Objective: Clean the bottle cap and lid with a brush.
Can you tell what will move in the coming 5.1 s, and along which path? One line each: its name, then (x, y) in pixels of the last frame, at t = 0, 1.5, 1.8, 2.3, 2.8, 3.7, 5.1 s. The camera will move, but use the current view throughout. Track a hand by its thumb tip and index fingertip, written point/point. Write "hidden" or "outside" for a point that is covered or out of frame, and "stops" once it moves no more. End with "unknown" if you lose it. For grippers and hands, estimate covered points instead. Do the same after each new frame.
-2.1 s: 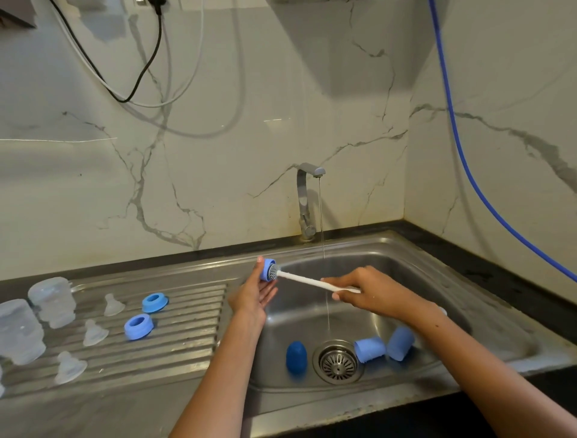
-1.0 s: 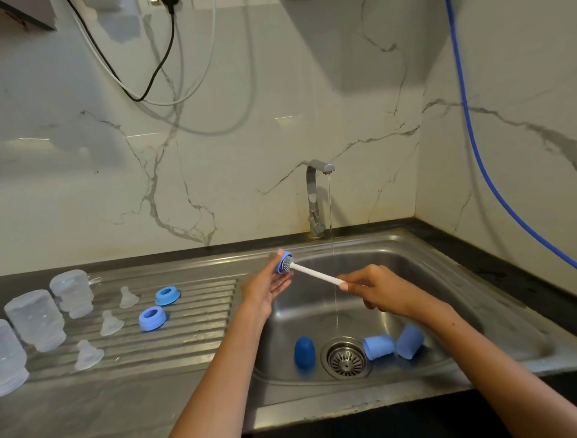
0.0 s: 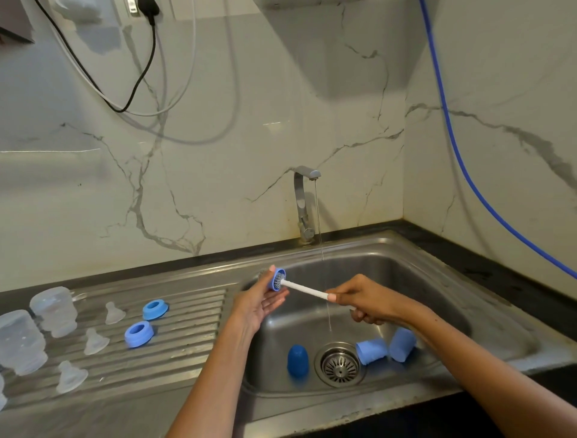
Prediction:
white bottle brush with grey bristles: (330, 297) (329, 282) (335, 283) (335, 283) (332, 288) (331, 283) (331, 291)
light blue bottle screw ring: (278, 279) (274, 264) (274, 265) (257, 256) (259, 265) (272, 266) (266, 273)
left hand: (277, 269)/(280, 279) (272, 263)/(270, 262) (271, 263)/(269, 259) (248, 254)/(256, 255) (249, 259)/(257, 260) (265, 266)/(273, 263) (269, 275)/(271, 274)
right hand: (327, 293)/(319, 295) (329, 281)/(320, 276) (337, 280)/(329, 280) (336, 278)/(325, 279) (332, 284)/(322, 283) (332, 283)/(323, 278) (328, 292)/(319, 286)

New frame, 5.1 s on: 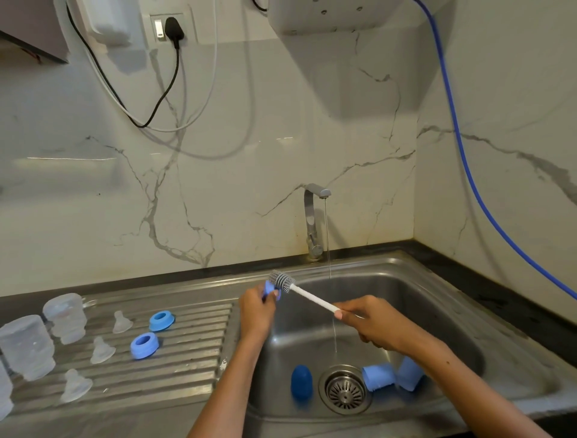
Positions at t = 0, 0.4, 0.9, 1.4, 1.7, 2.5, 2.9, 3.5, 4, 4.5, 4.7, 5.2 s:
white bottle brush with grey bristles: (337, 312) (346, 314) (338, 308) (350, 309) (372, 304) (386, 306) (391, 309) (389, 313) (392, 314) (393, 312) (393, 314) (383, 316)
light blue bottle screw ring: (272, 289) (273, 287) (271, 289) (272, 280) (268, 289) (328, 272) (336, 281) (333, 278) (326, 278) (329, 276) (333, 275) (329, 278)
left hand: (274, 291)/(277, 290) (266, 282)/(273, 282) (266, 281)/(272, 285) (265, 275)/(270, 278) (263, 282)/(268, 284) (338, 279)/(323, 266) (343, 291)/(337, 281) (329, 273)/(334, 281) (322, 274)/(336, 278) (324, 269)/(336, 275) (329, 270)/(336, 270) (328, 270)/(332, 276)
right hand: (334, 312)/(324, 305) (341, 314)/(333, 309) (337, 311)/(328, 300) (346, 305)/(338, 313) (368, 302)/(373, 316) (382, 304)/(394, 318) (388, 306)/(399, 324) (386, 307)/(392, 320) (389, 309)/(397, 321) (388, 310)/(398, 322) (388, 311)/(395, 323) (381, 317)/(390, 326)

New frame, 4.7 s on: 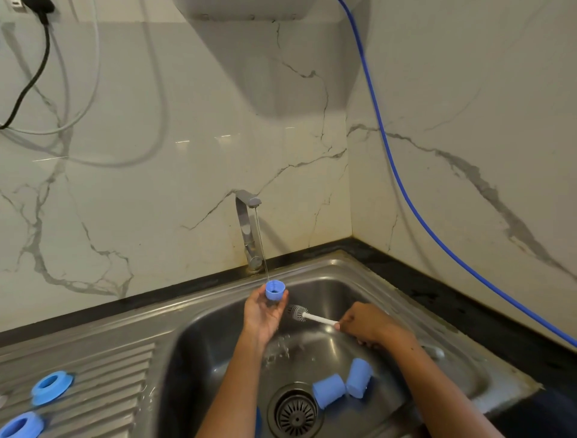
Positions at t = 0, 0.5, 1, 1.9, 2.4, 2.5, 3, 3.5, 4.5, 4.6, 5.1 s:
white bottle brush with grey bristles: (338, 325) (329, 330) (319, 345) (318, 341) (317, 345) (316, 343) (264, 349) (272, 356) (328, 330) (326, 331) (320, 323)
light blue bottle screw ring: (275, 290) (269, 297) (217, 342) (229, 321) (224, 410) (240, 380) outside outside stops
dark blue domed bottle cap: (258, 422) (258, 422) (258, 422) (258, 422) (258, 422) (258, 422) (258, 422) (258, 422) (245, 418) (246, 421) (230, 336)
left hand: (270, 285)/(278, 284) (267, 287)/(272, 294) (229, 332)/(224, 349) (230, 325)/(238, 335) (232, 405)/(227, 385) (245, 390)/(238, 367) outside/(53, 424) outside (241, 427)/(253, 393) (239, 428)/(251, 399) (230, 326)/(226, 331)
right hand: (333, 323)/(341, 334) (327, 331)/(337, 338) (316, 344)/(323, 348) (315, 339)/(316, 340) (313, 344)/(325, 354) (312, 343)/(323, 353) (258, 352)/(263, 348) (267, 359)/(270, 361) (325, 332)/(344, 342) (323, 333)/(343, 341) (315, 322)/(322, 334)

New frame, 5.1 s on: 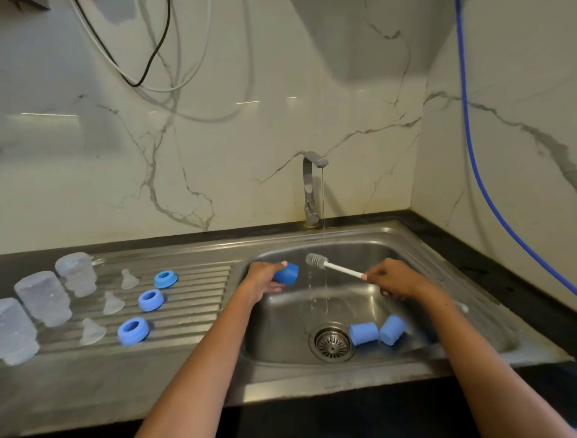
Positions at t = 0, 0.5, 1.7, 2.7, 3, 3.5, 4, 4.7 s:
white bottle brush with grey bristles: (365, 276) (336, 290) (319, 286) (324, 275) (328, 286) stops
dark blue domed bottle cap: (287, 274) (274, 273) (270, 255) (267, 255) (274, 251) (276, 260) stops
left hand: (288, 266)/(283, 270) (273, 258)/(277, 269) (266, 246)/(273, 247) (272, 248)/(270, 252) (266, 243)/(278, 245) (269, 250)/(278, 254) (267, 250)/(278, 255) (277, 250)/(279, 253)
right hand: (361, 275)/(365, 286) (333, 290)/(321, 283) (317, 285)/(307, 276) (325, 278)/(316, 260) (326, 279)/(315, 280) (329, 285)/(319, 279) stops

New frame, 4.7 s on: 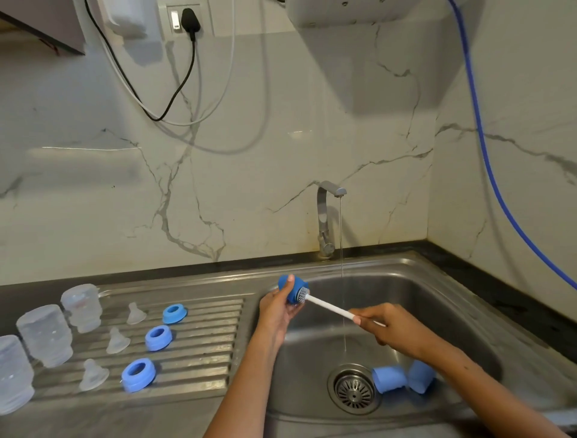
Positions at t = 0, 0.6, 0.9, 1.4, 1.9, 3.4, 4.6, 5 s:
left hand: (295, 280)/(297, 283) (292, 279)/(294, 283) (288, 278)/(297, 283) (289, 281)/(295, 286) (285, 280)/(295, 284) (291, 283)/(300, 287) (283, 282)/(284, 284) (284, 279)/(281, 283)
right hand: (353, 317)/(342, 310) (351, 316)/(341, 310) (350, 321)/(338, 316) (348, 323)/(338, 317) (349, 318)/(338, 306) (355, 325)/(344, 326) (358, 310)/(352, 316) (361, 308)/(352, 307)

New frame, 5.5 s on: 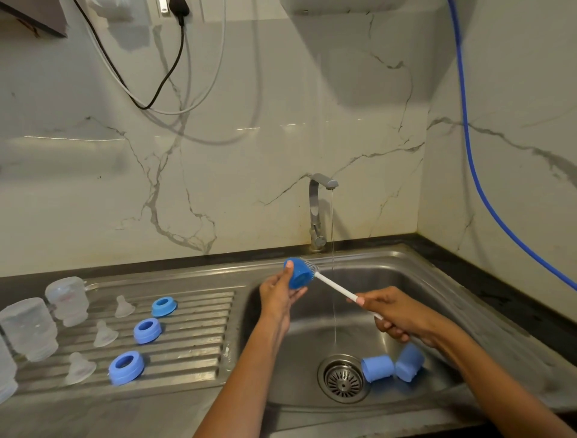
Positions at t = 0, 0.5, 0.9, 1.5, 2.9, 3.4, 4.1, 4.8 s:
white bottle brush with grey bristles: (358, 300) (351, 300) (342, 298) (348, 304) (350, 297) (336, 298) (347, 311) (341, 320)
dark blue domed bottle cap: (298, 273) (291, 274) (290, 278) (280, 275) (280, 269) (290, 277) (263, 287) (288, 293)
left hand: (292, 267)/(292, 271) (283, 271)/(288, 270) (291, 268)/(293, 270) (279, 263)/(284, 264) (272, 267)/(277, 267) (288, 267)/(294, 267) (251, 276)/(271, 281) (278, 279)/(302, 295)
right hand: (356, 296)/(346, 294) (350, 297)/(340, 288) (341, 294)/(330, 286) (346, 300)/(337, 305) (351, 293)/(339, 291) (337, 295)/(326, 289) (344, 309)/(337, 316) (338, 316)/(328, 317)

